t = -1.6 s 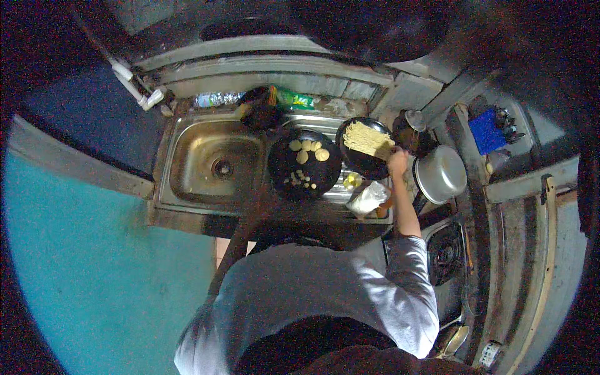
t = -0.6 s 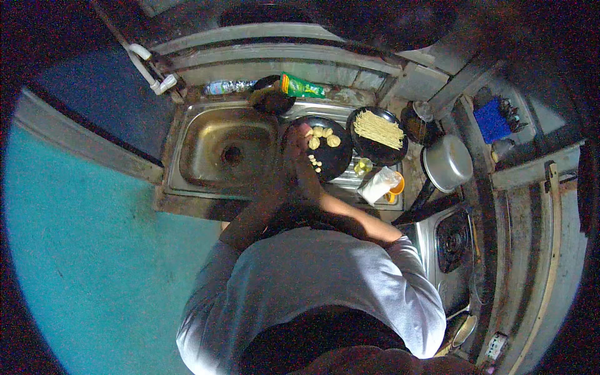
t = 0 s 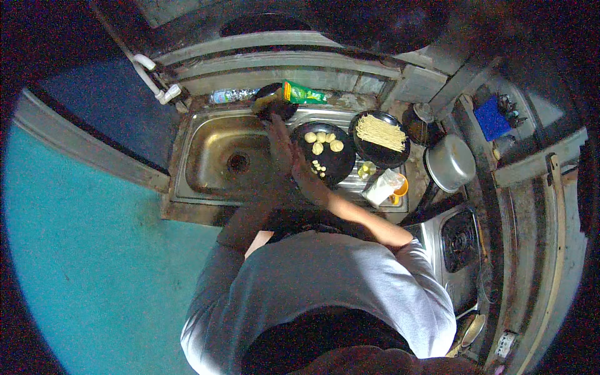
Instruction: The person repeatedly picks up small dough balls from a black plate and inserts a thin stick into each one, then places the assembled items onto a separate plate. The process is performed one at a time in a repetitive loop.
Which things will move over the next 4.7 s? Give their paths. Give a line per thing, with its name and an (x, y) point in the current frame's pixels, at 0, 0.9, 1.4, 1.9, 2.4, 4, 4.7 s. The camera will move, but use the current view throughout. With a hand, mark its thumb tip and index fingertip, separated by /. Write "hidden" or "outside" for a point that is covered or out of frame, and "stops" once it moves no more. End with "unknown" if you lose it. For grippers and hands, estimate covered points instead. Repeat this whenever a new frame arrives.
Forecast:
small dough piece rolled into a thin strand: hidden hidden (306, 153) (315, 161) (318, 168) (324, 188) (319, 186)
left hand: (291, 131)/(294, 124) (320, 157)/(321, 150) (294, 125)/(297, 120) (307, 152)/(316, 157) (314, 170)/(319, 172) (320, 181)/(322, 184) (318, 178)/(324, 182)
right hand: (307, 153)/(294, 148) (338, 116)/(324, 118) (304, 162)/(298, 154) (321, 156)/(314, 156) (324, 160)/(319, 160) (327, 180)/(324, 179) (331, 179)/(325, 179)

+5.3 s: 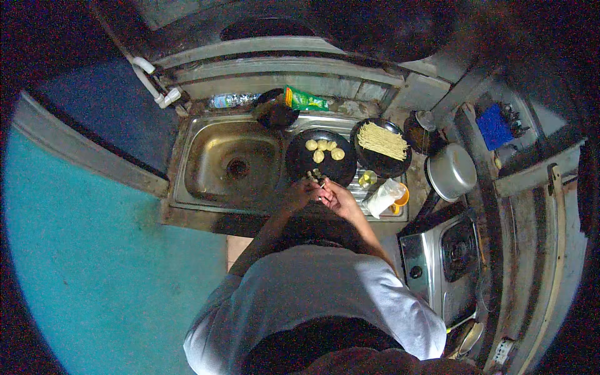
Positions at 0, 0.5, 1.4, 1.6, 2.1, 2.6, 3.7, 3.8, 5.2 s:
left hand: (319, 191)/(319, 186) (316, 193)/(317, 190) (314, 196)/(312, 188) (314, 196)/(313, 189) (313, 191)/(312, 188) (313, 198)/(312, 188) (322, 190)/(318, 182) (322, 190)/(318, 184) (298, 196)/(298, 196)
right hand: (328, 181)/(323, 181) (329, 178)/(322, 181) (320, 186)/(316, 183) (318, 189)/(316, 183) (318, 189)/(319, 178) (326, 184)/(328, 176) (324, 183)/(323, 176) (324, 183)/(324, 176) (338, 179)/(335, 177)

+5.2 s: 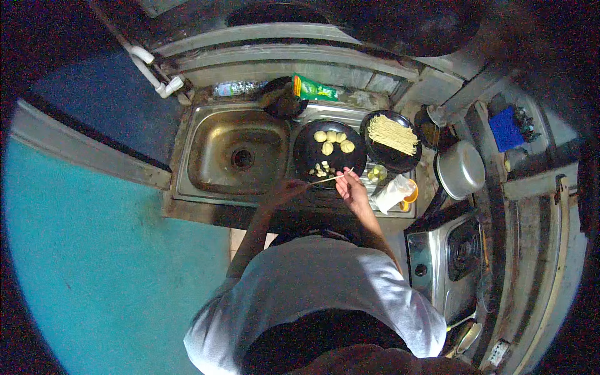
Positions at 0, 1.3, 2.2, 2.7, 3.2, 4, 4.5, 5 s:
small dough piece rolled into a thin strand: (328, 179) (408, 125) (405, 151) (398, 141) hidden hidden hidden hidden
left hand: (305, 189)/(306, 188) (304, 192)/(305, 183) (302, 196)/(302, 187) (301, 196)/(298, 188) (295, 184)/(295, 183) (334, 176)/(340, 169) (332, 159)/(337, 151) (334, 185)/(336, 179)
right hand: (347, 173)/(345, 171) (412, 114)/(413, 112) (420, 152)/(423, 153) (410, 146)/(414, 144) (333, 172)/(336, 170) (343, 136)/(330, 139) (328, 150)/(316, 145) (354, 146)/(339, 144)

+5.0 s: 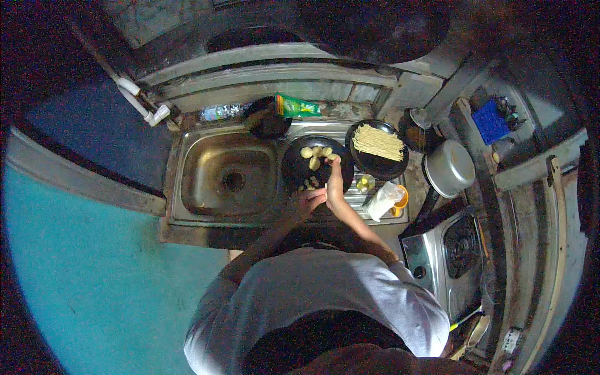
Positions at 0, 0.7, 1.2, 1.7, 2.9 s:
small pale dough piece: (326, 188) (313, 194) (314, 194) (305, 197) (313, 196)
left hand: (324, 199)/(326, 192) (308, 198)/(313, 199) (310, 200)/(312, 199) (305, 202)/(299, 189) (310, 202)/(308, 204)
right hand: (339, 159)/(324, 158) (316, 189)/(312, 188) (319, 188)/(317, 189) (307, 197)/(305, 194) (314, 199)/(311, 195)

